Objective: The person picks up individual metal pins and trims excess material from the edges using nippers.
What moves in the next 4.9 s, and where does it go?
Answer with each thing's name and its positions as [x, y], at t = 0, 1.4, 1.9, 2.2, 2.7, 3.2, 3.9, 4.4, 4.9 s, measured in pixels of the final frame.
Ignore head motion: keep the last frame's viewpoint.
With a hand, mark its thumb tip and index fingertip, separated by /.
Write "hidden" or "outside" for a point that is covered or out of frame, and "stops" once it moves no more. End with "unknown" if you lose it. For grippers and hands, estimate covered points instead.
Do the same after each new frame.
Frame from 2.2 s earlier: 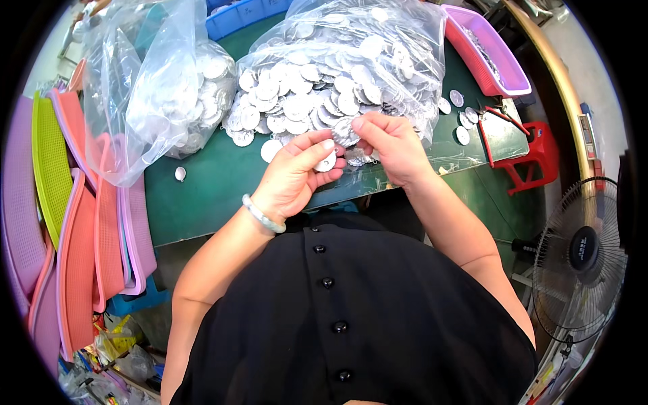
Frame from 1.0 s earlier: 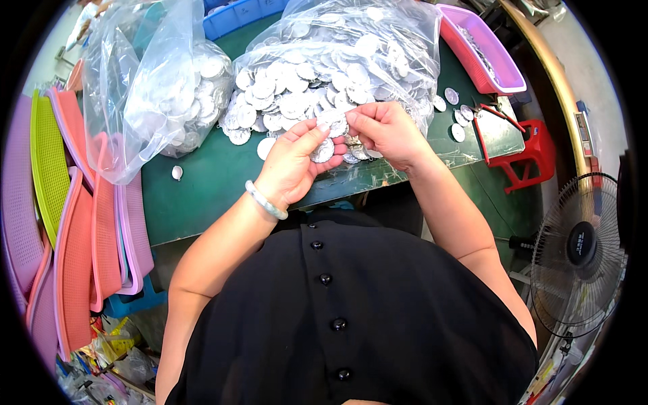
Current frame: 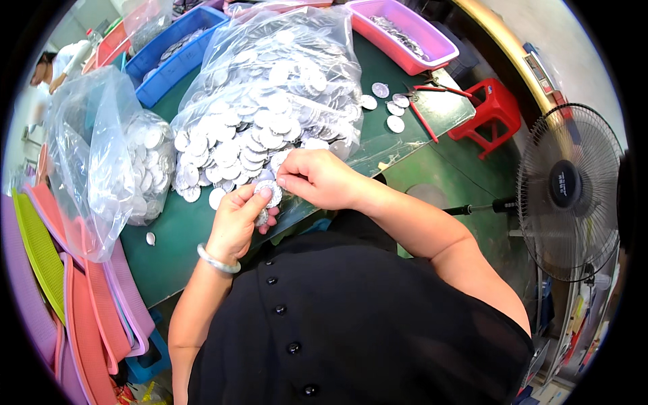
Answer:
red-handled nippers: hidden [438, 89] [279, 201] [256, 215] [258, 214] [260, 219] [260, 210] stops
first bunch of silver pins: [261, 215] [252, 210] [244, 212] [229, 223] [227, 225] [229, 230] [222, 224] stops
round silver pin: [267, 192] [250, 192] [246, 205] [230, 218] [228, 221] [229, 225] [222, 218] stops
left hand: [266, 190]/[272, 197] [252, 189]/[258, 186] [252, 206]/[252, 198] [234, 218]/[234, 215] [230, 221]/[232, 213] [229, 225]/[231, 212] [223, 216]/[227, 212] stops
right hand: [285, 183]/[286, 177] [442, 111]/[439, 90] [301, 212]/[288, 182] [281, 221]/[268, 195] [284, 216]/[266, 195] [282, 227]/[269, 218] [274, 222]/[269, 202] [272, 224]/[268, 208] [272, 222]/[266, 207]

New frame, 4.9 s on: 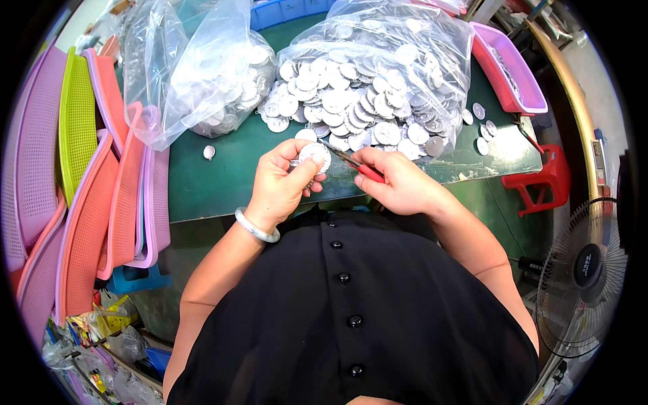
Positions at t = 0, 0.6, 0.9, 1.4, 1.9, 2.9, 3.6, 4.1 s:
red-handled nippers: [358, 166] [358, 170] [355, 173] [403, 154] [507, 139] [508, 149] stops
first bunch of silver pins: [312, 164] [311, 170] [309, 173] [307, 164] [317, 157] [362, 171] [322, 175] [306, 158]
round silver pin: [315, 158] [314, 163] [313, 167] [308, 150] [320, 142] [371, 155] [323, 169] [306, 156]
left hand: [320, 156]/[321, 152] [318, 160]/[320, 154] [315, 164]/[318, 154] [310, 147]/[313, 142] [322, 142]/[324, 132] [374, 164]/[376, 145] [330, 166]/[329, 159] [309, 155]/[314, 131]
right hand: [360, 182]/[356, 167] [366, 185]/[356, 173] [365, 195]/[356, 188] [392, 172]/[391, 140] [499, 145]/[514, 134] [388, 147]/[383, 145] [350, 117]/[349, 109] [339, 104]/[339, 95]

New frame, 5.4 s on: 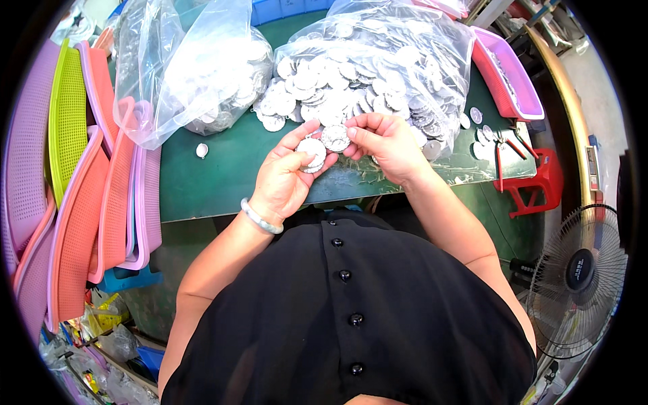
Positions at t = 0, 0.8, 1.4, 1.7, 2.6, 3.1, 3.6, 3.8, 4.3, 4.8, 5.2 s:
first bunch of silver pins: [311, 155] [313, 152] [308, 158] [312, 160] [335, 160] [335, 159] [338, 159] [335, 157] [331, 158] stops
round silver pin: [335, 138] [316, 148] [308, 156] [313, 158] hidden hidden hidden hidden hidden hidden hidden
round silver pin: hidden hidden hidden [382, 106] [356, 141] [340, 151] hidden hidden hidden hidden hidden
round silver pin: hidden hidden hidden hidden [382, 108] [379, 116] [351, 143] [343, 148] [334, 150] hidden hidden
left hand: [313, 152]/[318, 123] [305, 144]/[320, 122] [316, 149]/[320, 135] [320, 150]/[326, 136] [345, 138]/[345, 134] [342, 138]/[346, 125] [342, 139]/[342, 132] [336, 140]/[339, 128] [337, 141]/[343, 126] [341, 131]/[341, 127] [334, 131]/[340, 129]
right hand: [350, 131]/[344, 127] [339, 168]/[332, 159] [393, 122]/[395, 104] [398, 111]/[397, 94] [386, 121]/[391, 107] [390, 115]/[385, 118] [388, 101]/[389, 90] [383, 97]/[386, 91] [388, 85]/[388, 83] [368, 108]/[361, 120] [366, 127]/[362, 133]

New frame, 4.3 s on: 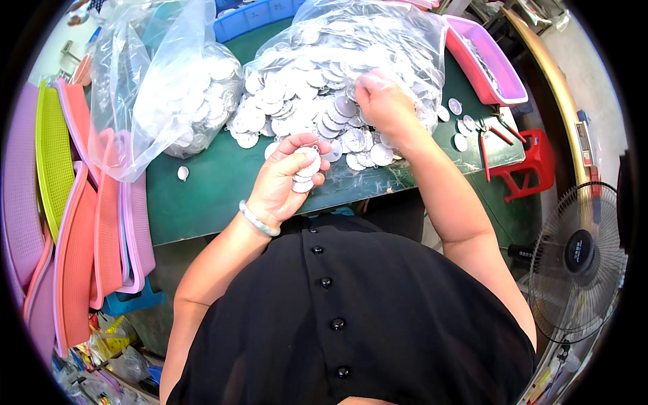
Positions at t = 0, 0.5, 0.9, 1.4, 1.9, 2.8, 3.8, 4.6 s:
first bunch of silver pins: [305, 169] [306, 168] [305, 173] [277, 171] hidden hidden hidden hidden
round silver pin: hidden [321, 136] [319, 140] [287, 144] hidden hidden hidden hidden
round silver pin: hidden hidden hidden hidden hidden [322, 130] [305, 155] hidden
second bunch of silver pins: hidden hidden hidden hidden hidden hidden [315, 141] [297, 156]
left hand: [308, 152]/[314, 136] [312, 141]/[312, 137] [304, 142]/[312, 139] [285, 142]/[290, 135] [144, 41]/[145, 40] [316, 133]/[325, 123] [310, 141]/[312, 133] [301, 140]/[306, 133]
right hand: [358, 88]/[359, 85] [337, 115]/[331, 127] [337, 135]/[333, 141] [337, 148]/[331, 152] [361, 133]/[358, 128] [345, 121]/[343, 121] [343, 125]/[342, 123] [346, 115]/[342, 119]

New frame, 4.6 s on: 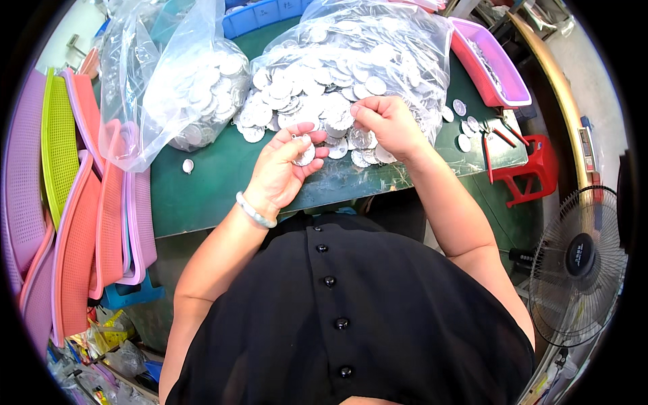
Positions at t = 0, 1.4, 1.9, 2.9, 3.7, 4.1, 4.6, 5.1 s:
second bunch of silver pins: [303, 152] [296, 161] [305, 161] [296, 165] [293, 164] [291, 164] stops
round silver pin: [339, 116] [296, 161] hidden hidden hidden hidden hidden hidden
left hand: [307, 136]/[312, 129] [299, 147]/[307, 138] [306, 139]/[309, 136] [301, 142]/[301, 135] [290, 140]/[305, 136] [288, 143]/[303, 137] [291, 143]/[301, 137] [286, 141]/[301, 134]
right hand: [352, 112]/[348, 117] [345, 125]/[352, 124] [336, 131]/[330, 135] [332, 139]/[326, 143] [334, 147]/[328, 154] [332, 147]/[326, 153] stops

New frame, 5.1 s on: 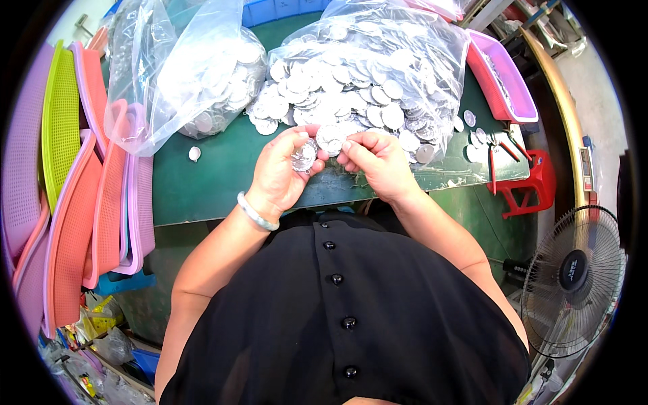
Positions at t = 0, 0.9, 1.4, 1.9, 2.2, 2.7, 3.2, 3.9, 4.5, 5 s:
second bunch of silver pins: [303, 156] [311, 147] [305, 150] [308, 149] [308, 151] [298, 170] [298, 177] [306, 173] [297, 171] [292, 174]
round silver pin: [330, 138] [339, 135] [344, 134] [342, 135] [341, 136] hidden hidden hidden hidden hidden
round silver pin: hidden hidden hidden hidden hidden hidden hidden [323, 147] [315, 145] [303, 157]
left hand: [302, 136]/[316, 130] [317, 145]/[319, 128] [319, 151]/[318, 128] [322, 157]/[321, 123] [319, 156]/[319, 125] [298, 150]/[310, 143] [305, 155]/[311, 148] [314, 147]/[320, 141] [296, 137]/[312, 138] [291, 145]/[302, 138]

